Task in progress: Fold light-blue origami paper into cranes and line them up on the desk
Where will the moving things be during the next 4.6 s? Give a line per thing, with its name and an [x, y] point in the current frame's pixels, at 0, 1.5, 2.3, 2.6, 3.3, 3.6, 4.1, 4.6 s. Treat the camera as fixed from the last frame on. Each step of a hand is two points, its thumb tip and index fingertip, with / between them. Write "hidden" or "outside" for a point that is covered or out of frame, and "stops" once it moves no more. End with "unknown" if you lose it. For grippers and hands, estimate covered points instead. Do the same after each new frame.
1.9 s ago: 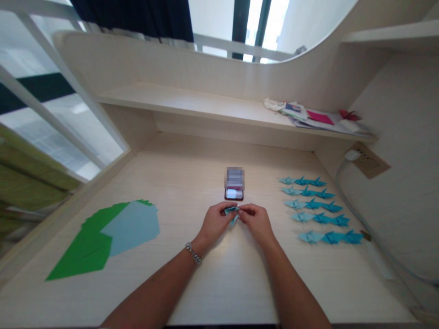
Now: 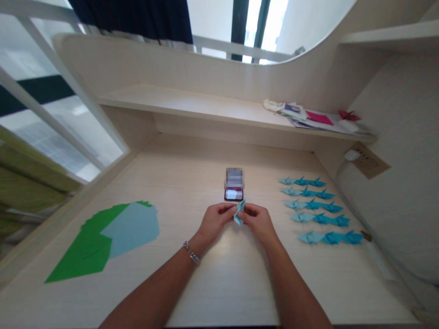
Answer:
light-blue origami crane: [239, 214] [235, 219] [236, 218] [238, 223] [239, 229] [238, 229] [235, 216] [236, 217]
left hand: [238, 210]/[241, 205] [239, 212]/[237, 212] [240, 214]/[240, 215] [242, 220]/[241, 223] [242, 227]/[240, 231] [241, 226]/[240, 230] [239, 214]/[240, 214] [239, 214]/[237, 205]

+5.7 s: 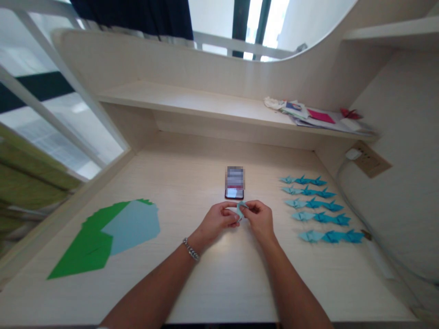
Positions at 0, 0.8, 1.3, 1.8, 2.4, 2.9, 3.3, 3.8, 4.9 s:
left hand: [240, 218]/[242, 206] [242, 218]/[243, 208] [242, 224]/[242, 206] [235, 211]/[236, 205] [233, 212]/[232, 208] [233, 208]/[231, 204] [236, 211]/[235, 213] [239, 214]/[237, 220] [237, 210]/[236, 215]

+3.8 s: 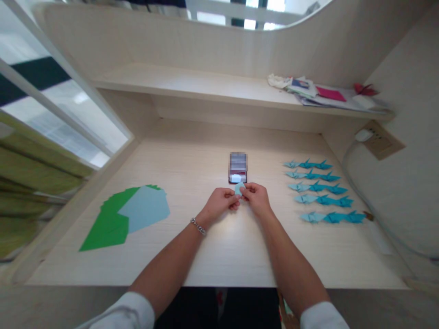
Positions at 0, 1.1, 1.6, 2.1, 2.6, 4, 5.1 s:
left hand: [242, 197]/[240, 202] [240, 194]/[239, 198] [236, 189]/[236, 192] [234, 188]/[233, 189] [238, 191]/[236, 189] [237, 194]/[235, 190] [238, 195]/[237, 192]
right hand: [240, 189]/[240, 188] [240, 189]/[242, 194] [237, 190]/[239, 197] [233, 198]/[236, 203] [243, 190]/[246, 184] [240, 189]/[239, 189] [239, 191]/[237, 188]

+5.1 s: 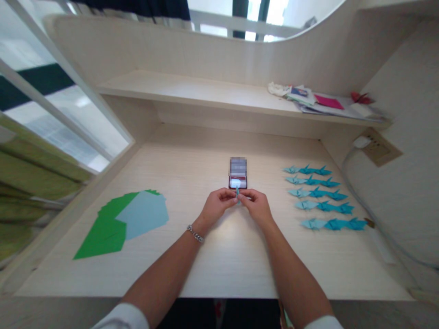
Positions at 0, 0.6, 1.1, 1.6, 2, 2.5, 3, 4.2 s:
light-blue origami crane: [237, 195] [238, 199] [237, 203] [237, 203] [237, 204] [239, 207] [236, 204] [233, 202]
right hand: [239, 197]/[238, 193] [240, 197]/[240, 194] [239, 196]/[239, 194] [240, 195]/[238, 194] [241, 194]/[242, 191] [241, 195]/[246, 194] [238, 197]/[240, 191] [232, 208]/[235, 209]

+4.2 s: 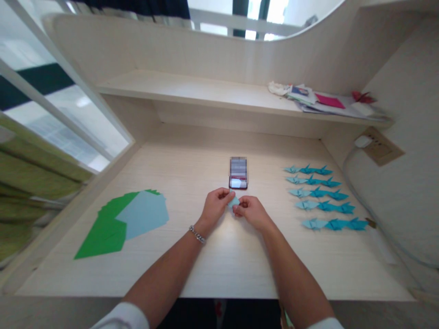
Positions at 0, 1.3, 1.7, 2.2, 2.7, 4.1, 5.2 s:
light-blue origami crane: [233, 202] [238, 190] [238, 191] [239, 193] [239, 198] [238, 193] [239, 198]
left hand: [235, 194]/[234, 199] [237, 196]/[234, 189] [237, 197]/[234, 191] [238, 201]/[239, 198] [237, 199]/[237, 198] [235, 196]/[233, 189] [237, 200]/[237, 198]
right hand: [232, 208]/[235, 209] [241, 194]/[241, 187] [240, 195]/[242, 192] [242, 199]/[240, 195] [240, 200]/[243, 196] [240, 195]/[239, 192] [239, 198]/[243, 195]

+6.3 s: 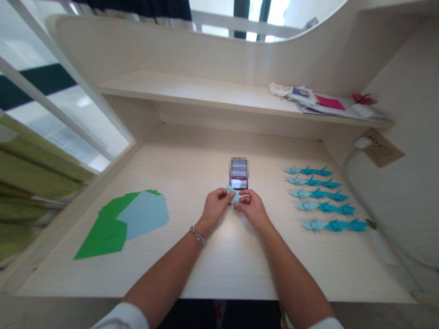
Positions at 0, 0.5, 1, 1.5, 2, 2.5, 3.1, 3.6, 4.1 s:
light-blue origami crane: [234, 196] [235, 196] [235, 199] [236, 199] [236, 198] [237, 201] [237, 205] stops

